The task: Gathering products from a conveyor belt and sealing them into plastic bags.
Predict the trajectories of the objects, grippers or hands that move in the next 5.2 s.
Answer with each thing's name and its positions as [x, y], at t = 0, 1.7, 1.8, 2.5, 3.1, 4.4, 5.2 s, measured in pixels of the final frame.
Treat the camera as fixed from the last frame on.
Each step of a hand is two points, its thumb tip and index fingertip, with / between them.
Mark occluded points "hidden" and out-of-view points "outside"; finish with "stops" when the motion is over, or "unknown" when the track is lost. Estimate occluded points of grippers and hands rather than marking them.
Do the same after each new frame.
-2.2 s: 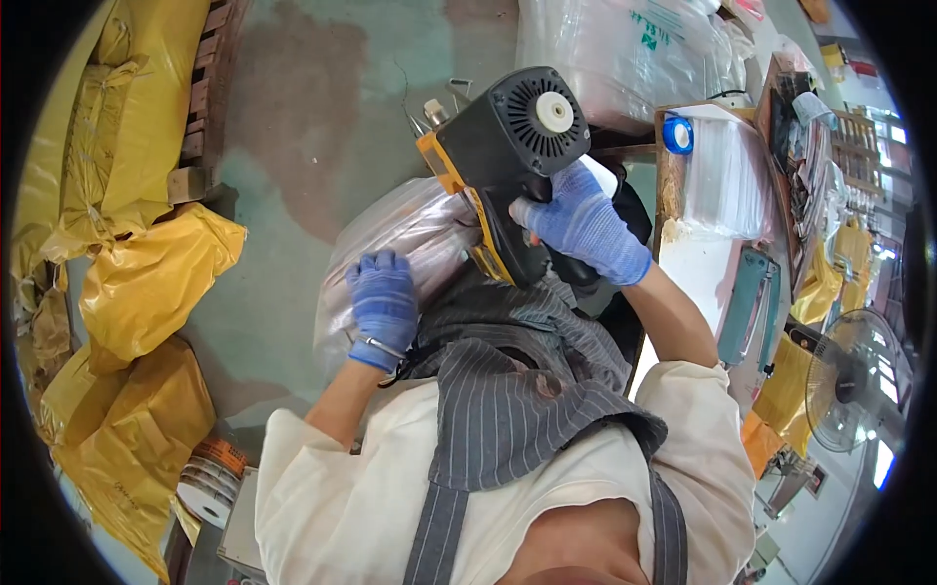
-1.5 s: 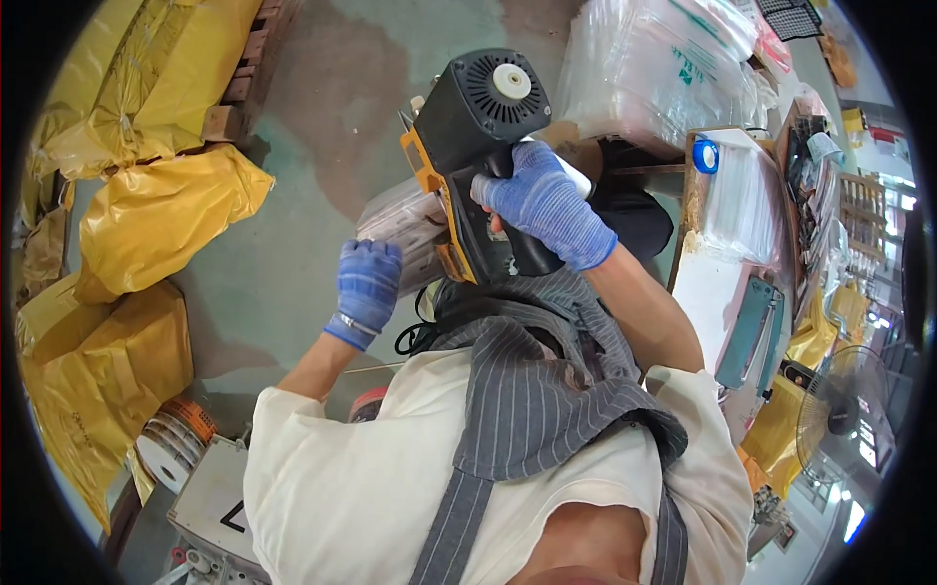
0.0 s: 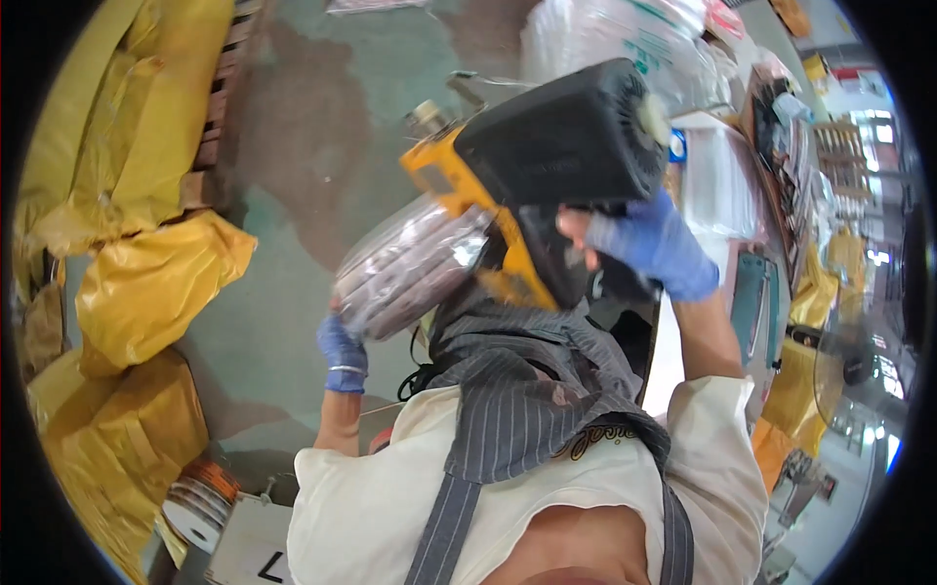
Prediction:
black and yellow handheld bag stitcher: [542, 175] [677, 213] stops
filled clear plastic sack: [410, 266] hidden hidden hidden outside stops
bundle of long slim packets: hidden [722, 398] [712, 407] [742, 386] [733, 385] [686, 361] [767, 357]
small clear plastic bag: hidden hidden hidden hidden hidden [744, 243] [760, 357]
left hand: [335, 298]/[347, 294] [713, 326]/[728, 304] [711, 351]/[727, 332] [725, 382]/[743, 372] [743, 382]/[738, 378] [701, 247]/[731, 246] [768, 323]/[773, 327]
right hand: [568, 218]/[560, 188] [736, 395]/[736, 411] [724, 411]/[720, 427] [741, 407]/[738, 405] [762, 385]/[769, 374] [726, 336]/[717, 327] [743, 399]/[749, 397]

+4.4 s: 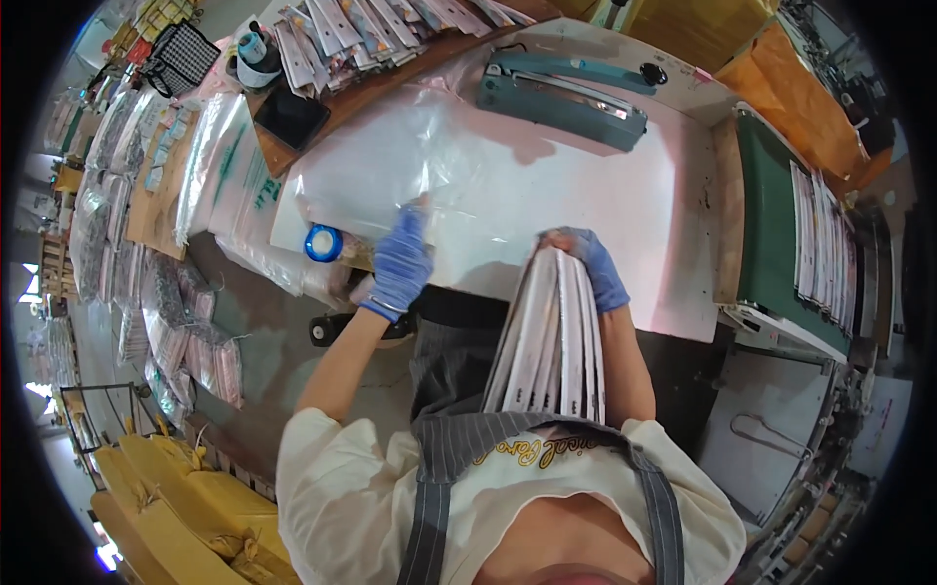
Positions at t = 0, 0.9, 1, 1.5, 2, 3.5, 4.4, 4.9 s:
bundle of long slim packets: [548, 333] [573, 193] [582, 170] [576, 170] [555, 181] [508, 207] [499, 194] [498, 183]
small clear plastic bag: [432, 168] [564, 212] [574, 185] [571, 159] [548, 169] [511, 199] [500, 187] [498, 175]
bundle of long slim packets: [823, 246] [823, 246] [823, 246] [823, 246] [823, 246] [823, 246] [769, 223] [780, 231]
left hand: [430, 246]/[430, 201] [520, 199]/[535, 177] [525, 128]/[535, 98] [565, 161]/[565, 126] [587, 243]/[593, 163] [394, 173]/[389, 167] [565, 244]/[581, 214] [685, 220]/[682, 183]
right hand: [546, 241]/[531, 250] [638, 268]/[643, 248] [666, 224]/[673, 210] [612, 171]/[616, 138] [590, 139]/[593, 127] [520, 191]/[533, 165] [793, 205]/[811, 213] [835, 269]/[838, 273]

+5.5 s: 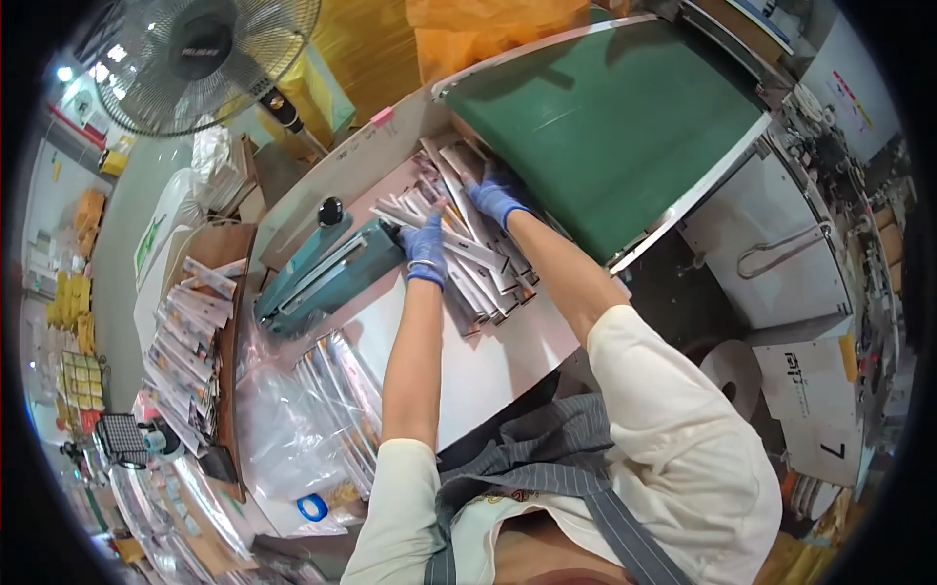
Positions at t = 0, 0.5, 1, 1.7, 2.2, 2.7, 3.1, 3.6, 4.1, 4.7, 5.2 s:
bundle of long slim packets: [461, 241] [431, 291] [409, 349] [433, 488] [431, 479] [478, 454] [499, 400] [356, 372] [490, 374] [450, 402] [354, 436]
small clear plastic bag: hidden hidden hidden [299, 435] [329, 428] [428, 414] [479, 378] [369, 390] [470, 368] [438, 389] [345, 427]
left hand: [449, 201]/[422, 203] [452, 310]/[421, 256] [435, 395]/[373, 299] [332, 455]/[309, 451] [379, 452]/[378, 435] [462, 417]/[454, 380] [502, 435]/[508, 430] [222, 410]/[190, 397] [437, 387]/[405, 367] [457, 445]/[449, 445] [271, 409]/[265, 402]
right hand: [459, 182]/[491, 163] [442, 293]/[434, 237] [438, 397]/[390, 304] [362, 451]/[363, 453] [366, 446]/[335, 394] [475, 442]/[432, 335] [534, 405]/[515, 406] [408, 304]/[412, 301] [456, 331]/[448, 315] [501, 413]/[503, 406] [396, 338]/[392, 328]

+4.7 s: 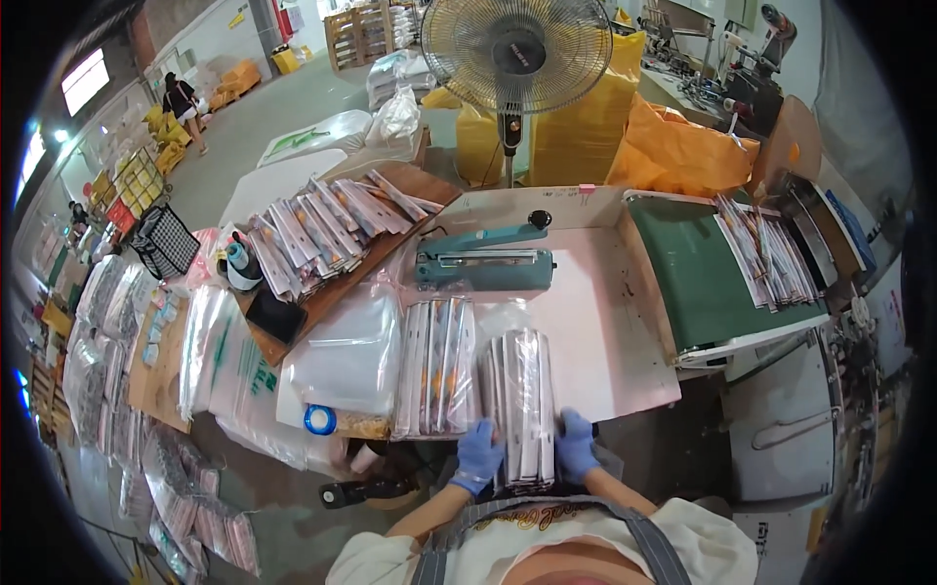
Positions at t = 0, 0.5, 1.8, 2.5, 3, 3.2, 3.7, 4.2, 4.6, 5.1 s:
bundle of long slim packets: [521, 407] [520, 347] [473, 333] [516, 341] [505, 350] [494, 350] [498, 353] [498, 353] [498, 353] [511, 345]
small clear plastic bag: [518, 392] [520, 337] [473, 326] [515, 330] [504, 344] [493, 343] [497, 347] [497, 347] [497, 347] [510, 341]
large clear bag with green print: [234, 373] [234, 373] [234, 373] [246, 366] [241, 373] [237, 380] [311, 502] [352, 486] [344, 507] [376, 525]
left hand: [501, 444]/[494, 441] [460, 294]/[461, 286] [422, 344]/[411, 336] [305, 429]/[305, 430] [313, 391]/[308, 393] [261, 411]/[259, 414] [259, 534]/[252, 530] [335, 528]/[329, 520] [296, 470]/[283, 456] [318, 484]/[316, 472]
right hand: [554, 437]/[560, 432] [605, 295]/[613, 285] [561, 229]/[556, 227] [543, 367]/[555, 343] [534, 374]/[551, 351] [516, 369]/[532, 346] [357, 518]/[356, 515] [426, 520]/[406, 497] [467, 513]/[434, 472] [527, 334]/[551, 328]

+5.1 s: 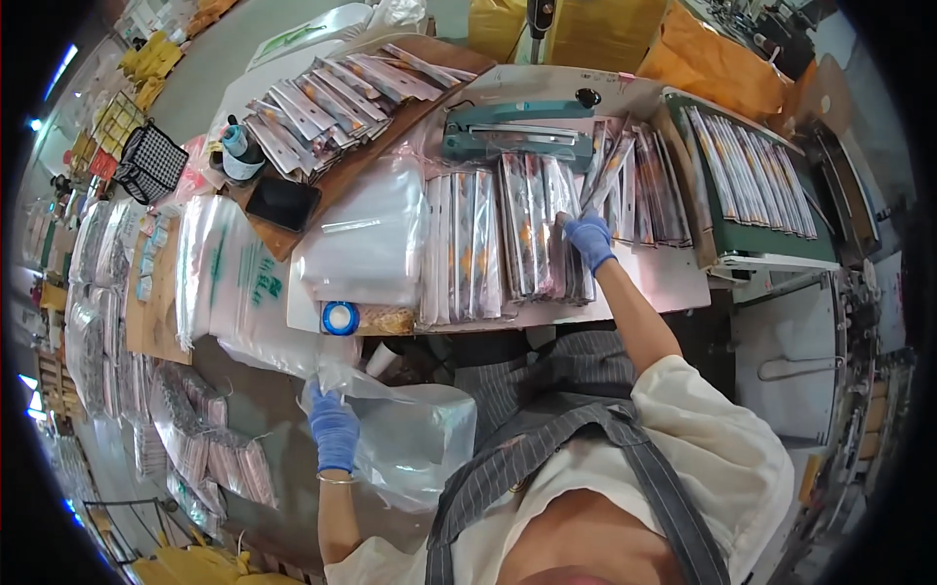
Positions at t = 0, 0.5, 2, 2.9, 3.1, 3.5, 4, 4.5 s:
bundle of long slim packets: [463, 246] [463, 246] [349, 446] [355, 417] [293, 349] [357, 360] hidden hidden
small clear plastic bag: [463, 240] [463, 240] [343, 444] [355, 417] [293, 349] [357, 360] hidden hidden
bundle of long slim packets: [545, 228] [514, 233] [366, 426] [356, 379] [295, 308] [350, 322] hidden hidden
small clear plastic bag: [545, 224] [513, 229] [353, 423] [355, 381] [294, 310] [349, 325] hidden hidden
large clear bag with green print: [403, 439] [384, 415] [314, 545] [295, 469] [276, 418] [330, 376] [368, 426] [368, 426]
left hand: [336, 398]/[333, 385] [322, 430]/[309, 418] [310, 449]/[278, 417] [421, 411]/[388, 414] [393, 448]/[392, 441] [514, 403]/[510, 391] [412, 408]/[423, 399] [590, 169]/[571, 163]
right hand: [563, 217]/[586, 214] [541, 224]/[541, 219] [411, 422]/[375, 379] [503, 364]/[489, 344] [492, 323]/[493, 303] [522, 283]/[534, 270] [367, 366]/[359, 349] [707, 173]/[707, 172]

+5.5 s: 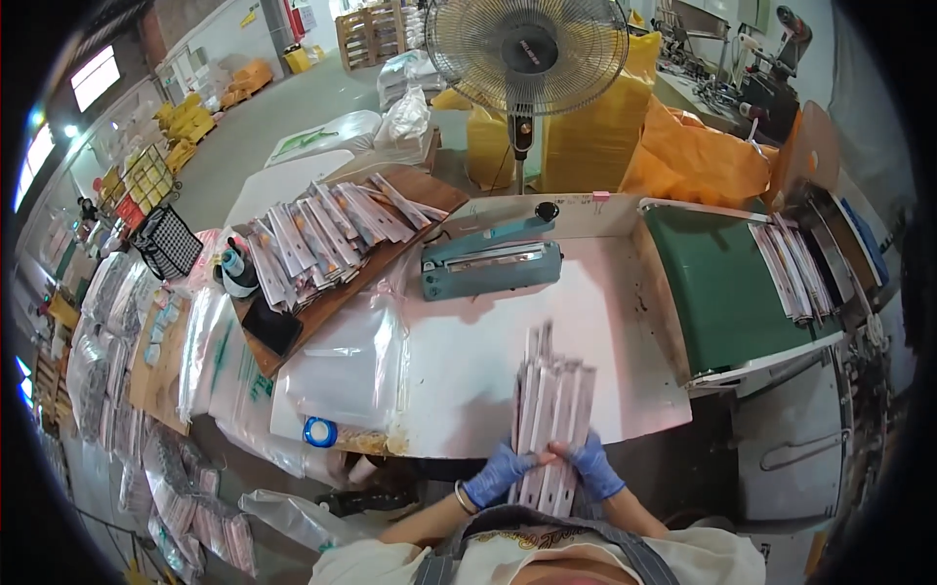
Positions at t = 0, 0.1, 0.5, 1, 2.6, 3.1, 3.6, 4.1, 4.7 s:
bundle of long slim packets: [550, 424] [558, 388] [506, 371] [464, 375] [452, 475] [447, 492] [515, 467] [458, 446] [545, 333]
small clear plastic bag: hidden hidden hidden hidden [387, 362] [397, 379] [517, 400] [497, 333] [549, 343]
left hand: [551, 459]/[543, 430] [553, 454]/[512, 362] [523, 420]/[483, 290] [494, 411]/[475, 321] [402, 415]/[396, 393] [410, 458]/[414, 437] [495, 492]/[512, 490] [426, 298]/[431, 296] [563, 347]/[550, 318]
right hand: [554, 444]/[558, 422] [556, 433]/[573, 380] [539, 419]/[564, 304] [501, 405]/[511, 321] [454, 405]/[450, 416] [422, 410]/[414, 378] [543, 468]/[543, 450] [586, 321]/[585, 315] [559, 237]/[561, 225]

